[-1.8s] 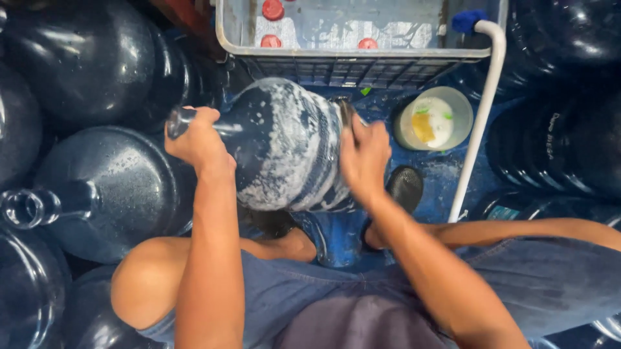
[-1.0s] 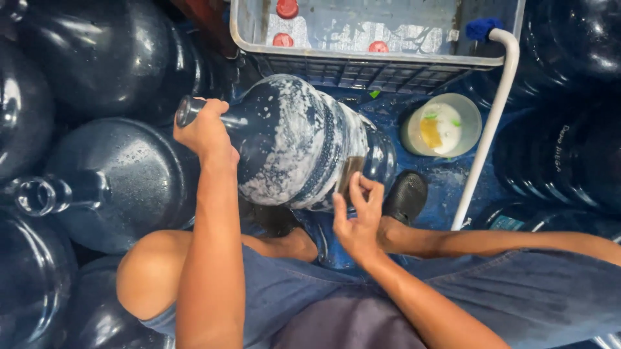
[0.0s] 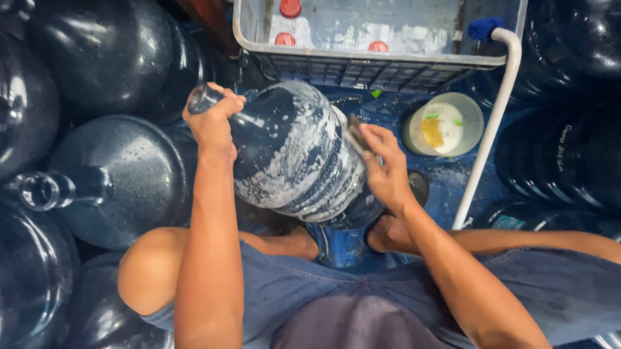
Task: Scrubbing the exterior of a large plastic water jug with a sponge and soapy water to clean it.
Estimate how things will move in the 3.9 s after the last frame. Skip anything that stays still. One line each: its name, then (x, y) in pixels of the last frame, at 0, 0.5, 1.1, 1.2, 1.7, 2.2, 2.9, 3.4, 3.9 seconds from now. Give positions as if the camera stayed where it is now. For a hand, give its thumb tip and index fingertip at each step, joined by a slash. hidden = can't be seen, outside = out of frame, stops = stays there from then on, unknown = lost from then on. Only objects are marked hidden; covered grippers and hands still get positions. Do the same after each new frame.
large blue plastic water jug: (294, 152) (291, 150) (291, 146) (291, 147) (289, 147) (291, 149) (293, 152) (296, 137) (299, 140)
dark scrubbing sponge: (357, 136) (358, 142) (323, 186) (345, 172) (349, 137) (332, 181) (347, 120) (315, 180) (318, 198)
left hand: (243, 107)/(222, 95) (234, 104)/(215, 94) (225, 101)/(202, 96) (226, 100)/(201, 96) (232, 99)/(210, 94) (233, 103)/(215, 94) (237, 105)/(218, 100) (211, 110)/(201, 105) (211, 112)/(202, 108)
right hand: (366, 152)/(361, 127) (364, 156)/(354, 138) (344, 200)/(321, 179) (352, 192)/(327, 174) (364, 156)/(350, 134) (354, 191)/(332, 169) (358, 159)/(347, 116) (333, 197)/(314, 178) (338, 205)/(311, 199)

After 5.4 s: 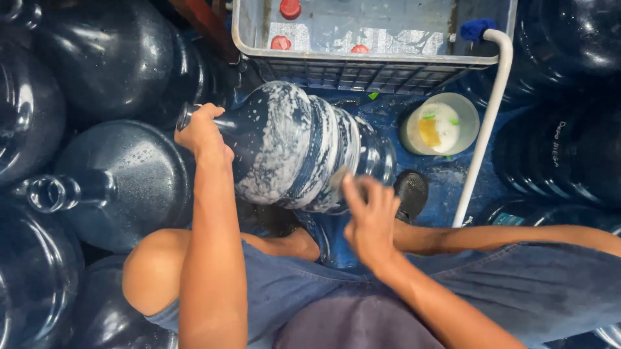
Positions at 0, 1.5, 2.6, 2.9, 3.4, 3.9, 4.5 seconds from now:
large blue plastic water jug: (296, 147) (294, 158) (292, 159) (291, 154) (298, 148) (305, 145) (322, 140)
dark scrubbing sponge: (342, 180) (368, 164) (358, 145) (367, 160) (334, 175) (440, 114) (447, 104)
left hand: (221, 107)/(196, 108) (242, 116)/(219, 109) (230, 115)/(208, 108) (226, 113)/(204, 108) (218, 112)/(209, 109) (223, 107)/(214, 108) (275, 120)/(259, 105)
right hand: (358, 212)/(345, 169) (352, 169)/(363, 152) (365, 166)/(361, 142) (371, 185)/(359, 169) (363, 190)/(347, 165) (437, 128)/(446, 108) (447, 125)/(448, 118)

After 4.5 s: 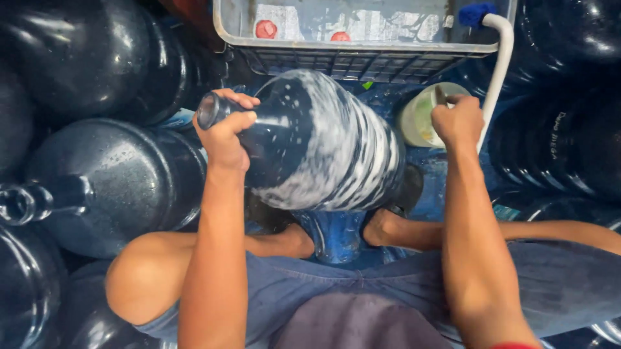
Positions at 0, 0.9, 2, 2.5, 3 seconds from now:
large blue plastic water jug: (310, 142) (286, 149) (287, 132) stops
dark scrubbing sponge: (440, 98) (329, 93) (345, 135) (347, 116) (313, 160)
left hand: (260, 121)/(242, 106) (238, 116)/(221, 109) (199, 104)/(180, 121) stops
right hand: (439, 119)/(441, 112) (335, 107)/(328, 99) (333, 157)/(346, 140) (340, 136)/(350, 117) (342, 172)/(326, 154)

